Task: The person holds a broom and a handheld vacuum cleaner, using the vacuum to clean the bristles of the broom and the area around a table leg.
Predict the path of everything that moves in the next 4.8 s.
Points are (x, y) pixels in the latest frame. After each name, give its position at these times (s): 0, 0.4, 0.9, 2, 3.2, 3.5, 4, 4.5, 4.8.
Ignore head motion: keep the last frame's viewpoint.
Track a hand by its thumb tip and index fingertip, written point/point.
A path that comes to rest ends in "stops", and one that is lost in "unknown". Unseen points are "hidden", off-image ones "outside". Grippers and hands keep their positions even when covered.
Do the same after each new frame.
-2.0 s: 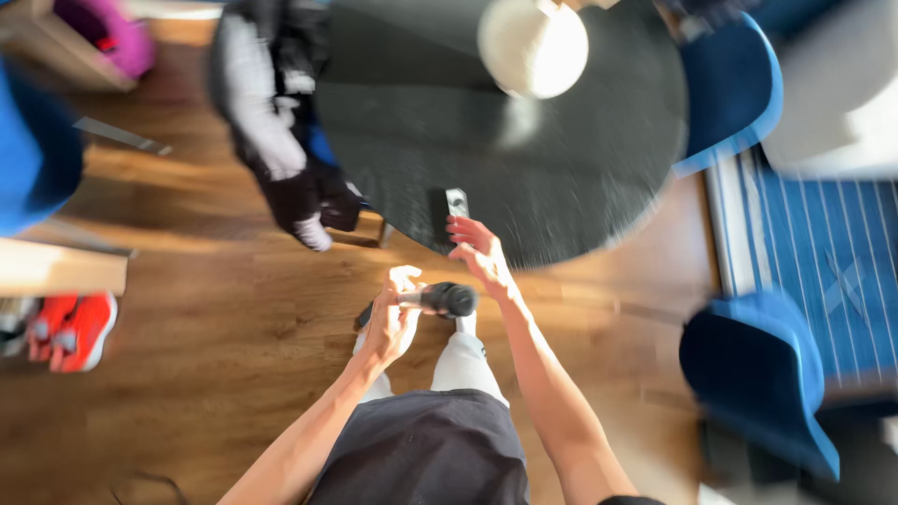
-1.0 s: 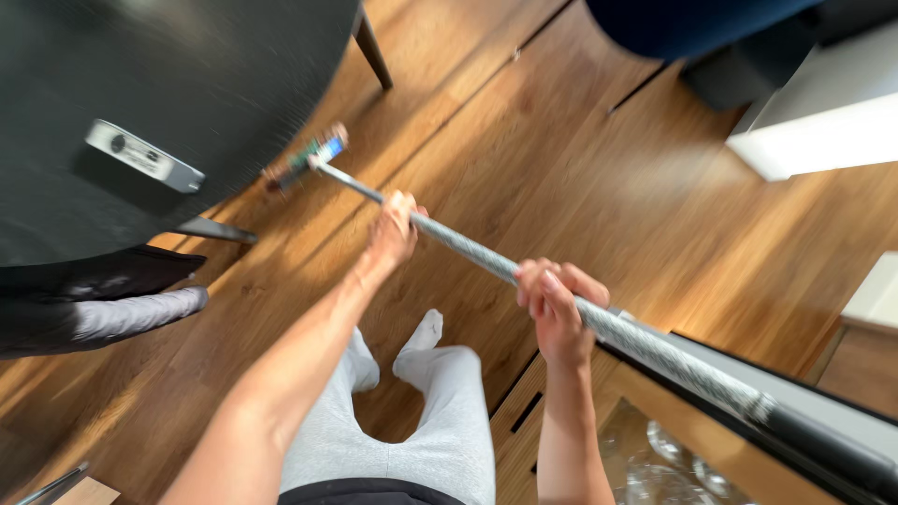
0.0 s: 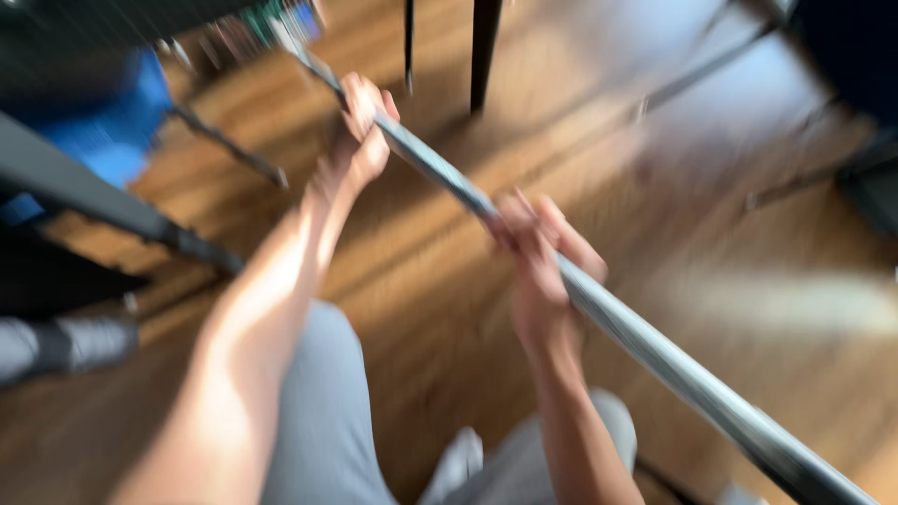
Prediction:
broom with long grey handle: (438, 170) (498, 174) (482, 148) (332, 128) (345, 151) (442, 211) (338, 158) (516, 232) (401, 125)
left hand: (373, 82)/(376, 95) (459, 120)/(459, 128) (433, 89)/(429, 97) (328, 63)/(320, 54) (332, 104)/(315, 96) (431, 185)/(409, 182) (309, 88)/(296, 108) (524, 194)/(514, 218) (367, 71)/(364, 97)
right hand: (543, 222)/(510, 251) (786, 366)/(693, 396) (613, 215)/(575, 230) (331, 146)/(311, 171) (390, 200)/(366, 236) (752, 383)/(659, 432) (535, 224)/(464, 299) outside/(816, 346) (869, 192)/(757, 261)

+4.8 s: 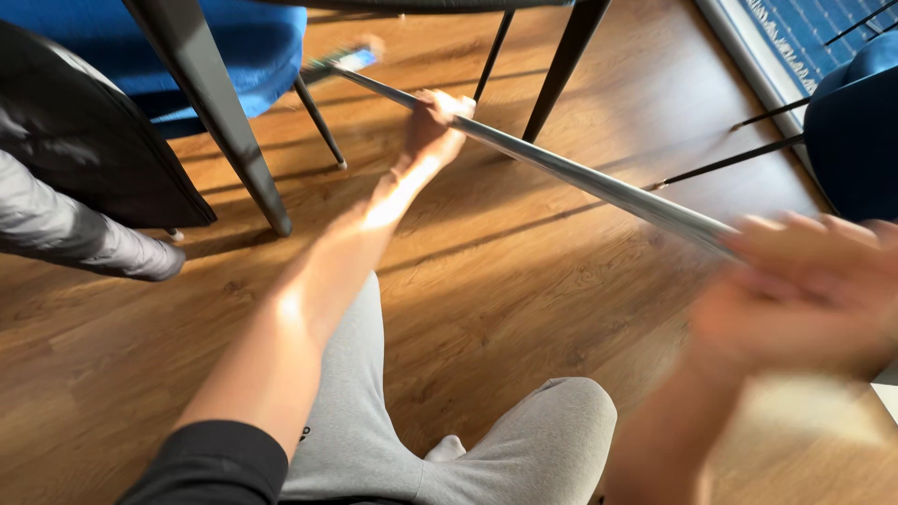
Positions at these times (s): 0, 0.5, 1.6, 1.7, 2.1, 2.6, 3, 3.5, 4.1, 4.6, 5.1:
broom with long grey handle: (512, 146) (569, 159) (698, 236) (804, 289) outside outside (836, 255) (880, 216) outside outside outside
left hand: (469, 102)/(459, 122) (545, 132)/(542, 134) (599, 220)/(554, 237) (636, 269)/(586, 295) (687, 111)/(654, 102) (791, 385)/(718, 431) (629, 243)/(583, 260) (664, 215)/(623, 239) (669, 215)/(623, 242) (722, 270)/(663, 297) (788, 400)/(706, 424)
right hand: outside/(824, 288) (826, 178)/(770, 232) unknown

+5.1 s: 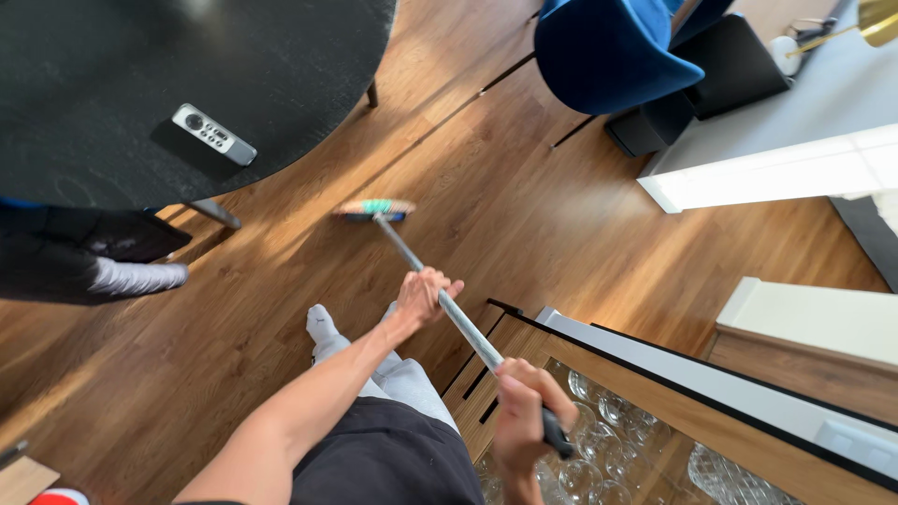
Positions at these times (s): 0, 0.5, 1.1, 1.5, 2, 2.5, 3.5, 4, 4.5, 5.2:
broom with long grey handle: (456, 314) (460, 258) (407, 249) (420, 282) (309, 273) (382, 254) (333, 217) (304, 243) (351, 340) (412, 447)
left hand: (461, 284)/(440, 299) (468, 230)/(450, 242) (408, 211)/(397, 232) (423, 256)/(409, 272) (328, 234)/(315, 253) (387, 222)/(376, 243) (366, 201)/(357, 215) (369, 266)/(346, 285) (390, 391)/(360, 389) (443, 439)/(409, 424)
right hand: (516, 377)/(514, 404) (499, 310)/(494, 333) (453, 303)/(447, 308) (474, 343)/(491, 357) (317, 356)/(327, 364) (430, 309)/(447, 318) (394, 253)/(408, 217) (372, 313)/(381, 305) (344, 389)/(346, 387) (313, 418)/(313, 415)

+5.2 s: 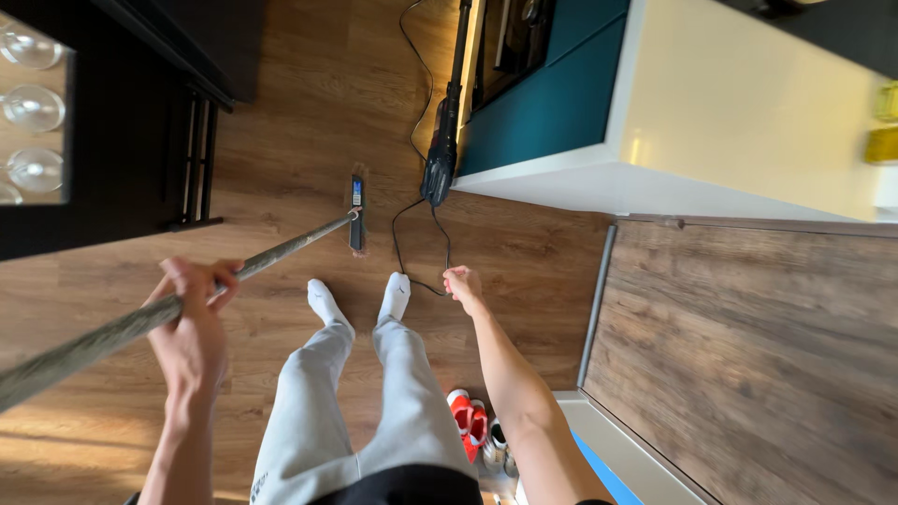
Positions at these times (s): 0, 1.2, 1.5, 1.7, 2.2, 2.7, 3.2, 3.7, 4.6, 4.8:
broom with long grey handle: (246, 269) (216, 204) (206, 309) (164, 410) (201, 431) (171, 409) (171, 393) (184, 373) (202, 376) (206, 378)
blue corded handheld vacuum cleaner: (443, 140) outside (446, 154) (410, 207) (291, 199) (232, 218) (218, 225) (206, 229) (210, 223) (218, 215)
left hand: (173, 262)/(220, 294) (95, 326)/(134, 349) (163, 347)/(189, 342) (159, 357)/(186, 369) (183, 368)/(207, 368) (145, 360)/(177, 354) (134, 346)/(162, 340) (143, 331)/(171, 332) (161, 333)/(188, 333) (168, 333)/(192, 333)
right hand: (445, 270)/(444, 271) (533, 48)/(524, 82) (514, 146)/(514, 167) (482, 184)/(481, 182) (351, 165)/(360, 167) (264, 189)/(278, 191) (252, 199)/(264, 200) (237, 206)/(251, 206) (246, 207)/(246, 196) (258, 196)/(259, 184)

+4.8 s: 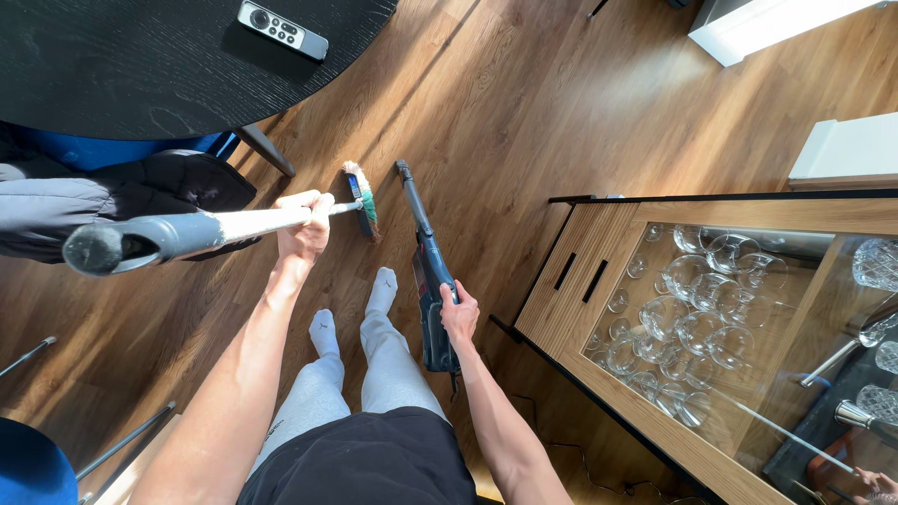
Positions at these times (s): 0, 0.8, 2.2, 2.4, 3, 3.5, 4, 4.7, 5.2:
broom with long grey handle: (255, 222) (265, 231) (261, 229) (262, 227) (298, 163) (411, 51) (451, 15) (408, 94) (396, 200)
blue corded handheld vacuum cleaner: (432, 281) (436, 275) (447, 160) (448, 187) (489, 220) (539, 124) (557, 86) (553, 124) (532, 142)
left hand: (326, 194)/(317, 218) (325, 201)/(318, 223) (315, 191)/(308, 211) (314, 191)/(305, 213) (346, 139)/(347, 167) (453, 38)/(449, 64) outside/(477, 24) (430, 63)/(437, 88) (421, 148)/(427, 167)
right hand: (443, 284)/(454, 278) (447, 284)/(459, 277) (458, 154)/(464, 155) (457, 183)/(466, 180) (504, 217)/(513, 217) (558, 113)/(564, 119) (574, 80)/(575, 87) (572, 119)/(574, 120) (546, 135)/(546, 127)

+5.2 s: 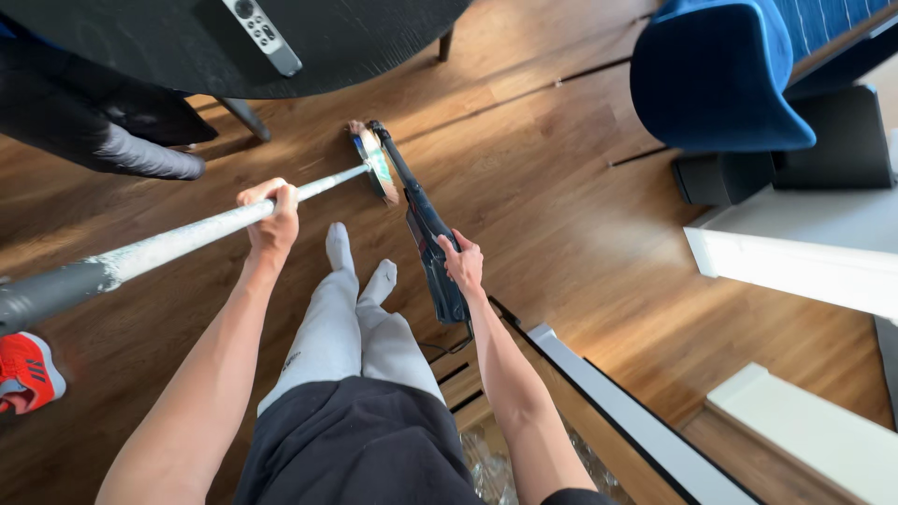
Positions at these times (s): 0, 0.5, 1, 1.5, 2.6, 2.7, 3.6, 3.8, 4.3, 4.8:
broom with long grey handle: (224, 223) (231, 240) (228, 245) (198, 266) (125, 312) (123, 317) (129, 321) (132, 321) (23, 371) outside
blue corded handheld vacuum cleaner: (429, 236) (436, 259) (439, 279) (447, 294) (323, 155) (328, 157) (343, 199) (327, 189) (325, 260) (237, 240)
left hand: (286, 191)/(282, 210) (291, 201)/(285, 218) (288, 203)/(279, 221) (261, 227)/(270, 236) (189, 245)/(201, 260) (188, 245)/(199, 261) (187, 250)/(196, 268) (192, 254)/(197, 273) (83, 310)/(98, 331) (22, 320)/(45, 338)
right hand: (440, 239)/(452, 229) (444, 264)/(458, 253) (449, 288)/(466, 276) (461, 307)/(474, 297) (332, 159)/(343, 145) (336, 156)/(347, 142) (349, 196)/(366, 184) (327, 184)/(345, 170) (334, 263)/(353, 247) (235, 238)/(260, 224)

